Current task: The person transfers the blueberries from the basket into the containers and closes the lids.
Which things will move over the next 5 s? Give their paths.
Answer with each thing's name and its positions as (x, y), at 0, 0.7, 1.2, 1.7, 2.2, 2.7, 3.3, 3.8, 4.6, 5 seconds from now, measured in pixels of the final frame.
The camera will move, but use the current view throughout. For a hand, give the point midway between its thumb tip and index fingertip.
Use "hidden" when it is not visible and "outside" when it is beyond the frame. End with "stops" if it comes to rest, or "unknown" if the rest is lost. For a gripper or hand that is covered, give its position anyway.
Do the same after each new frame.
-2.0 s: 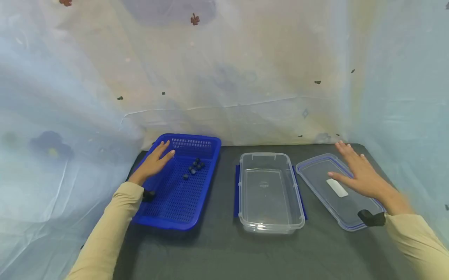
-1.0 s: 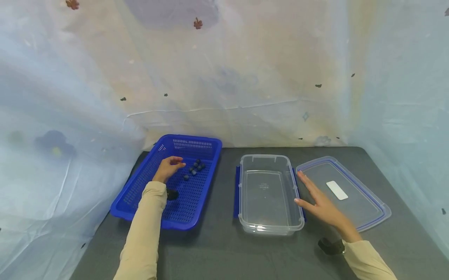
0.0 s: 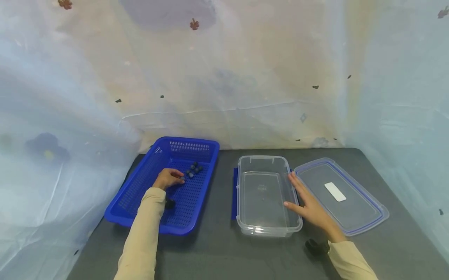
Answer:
clear plastic container with blue latches: (267, 196) (266, 189) stops
blueberry: (182, 179) (181, 167) (185, 157) (210, 146) (247, 149) (264, 152) (266, 166) (266, 176) stops
left hand: (180, 181) (177, 168) (182, 157) (208, 146) (244, 149) (262, 152) (264, 167) (264, 176) (263, 170) (266, 155)
right hand: (285, 191) (282, 183) (281, 178) stops

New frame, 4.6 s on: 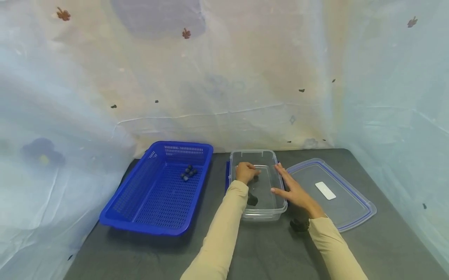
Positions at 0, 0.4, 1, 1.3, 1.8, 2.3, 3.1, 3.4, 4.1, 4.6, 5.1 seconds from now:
blueberry: (186, 179) (186, 179) (186, 179) (186, 179) (186, 179) (186, 179) (186, 179) (186, 179) (185, 169) (186, 159) (196, 150)
left hand: (256, 171) (258, 156) (241, 142) (223, 139) (191, 143) (177, 157) (182, 177) (181, 180) (181, 169) (182, 160) (193, 152)

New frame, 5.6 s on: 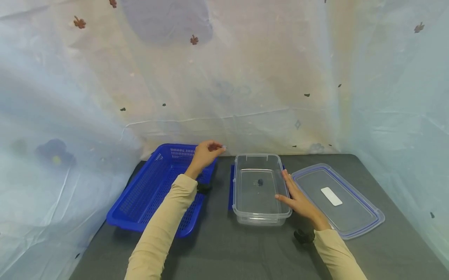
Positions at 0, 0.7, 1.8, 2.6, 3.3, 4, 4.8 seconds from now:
blueberry: (224, 147) (255, 151) (271, 172) (273, 183) (271, 188) (275, 190) (275, 190)
left hand: (221, 149) (252, 152) (268, 174) (271, 184) (267, 189) (269, 177) (258, 161)

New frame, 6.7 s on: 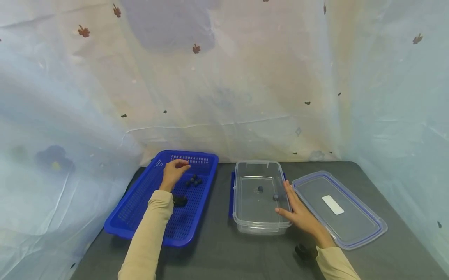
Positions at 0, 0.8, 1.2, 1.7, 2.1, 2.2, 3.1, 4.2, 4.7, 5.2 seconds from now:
blueberry: (187, 184) (187, 184) (187, 187) (188, 183) (190, 172) (192, 168) (217, 154) (259, 163) (263, 175) (267, 184)
left hand: (185, 165) (183, 183) (184, 187) (184, 182) (186, 172) (188, 169) (214, 156) (256, 165) (261, 178) (265, 187)

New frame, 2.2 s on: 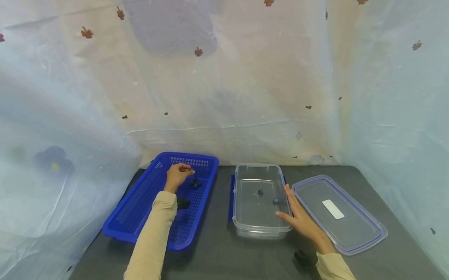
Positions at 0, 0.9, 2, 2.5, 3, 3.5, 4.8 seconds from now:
blueberry: (192, 170) (218, 157) (259, 166) (264, 179) (267, 188) (268, 198) (268, 200)
left hand: (188, 171) (215, 159) (257, 168) (261, 181) (264, 190) (265, 199) (266, 168)

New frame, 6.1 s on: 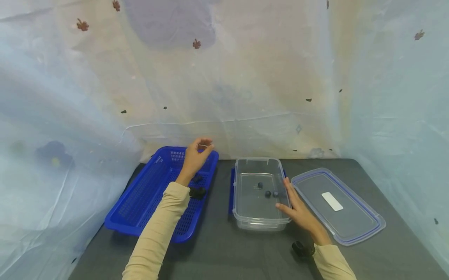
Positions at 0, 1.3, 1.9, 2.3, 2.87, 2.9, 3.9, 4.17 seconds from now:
blueberry: (195, 180) (195, 180) (197, 180) (197, 180) (197, 173) (197, 172) (210, 150) (222, 147)
left hand: (210, 144) (191, 172) (192, 179) (193, 182) (192, 174) (192, 173) (208, 150) (219, 149)

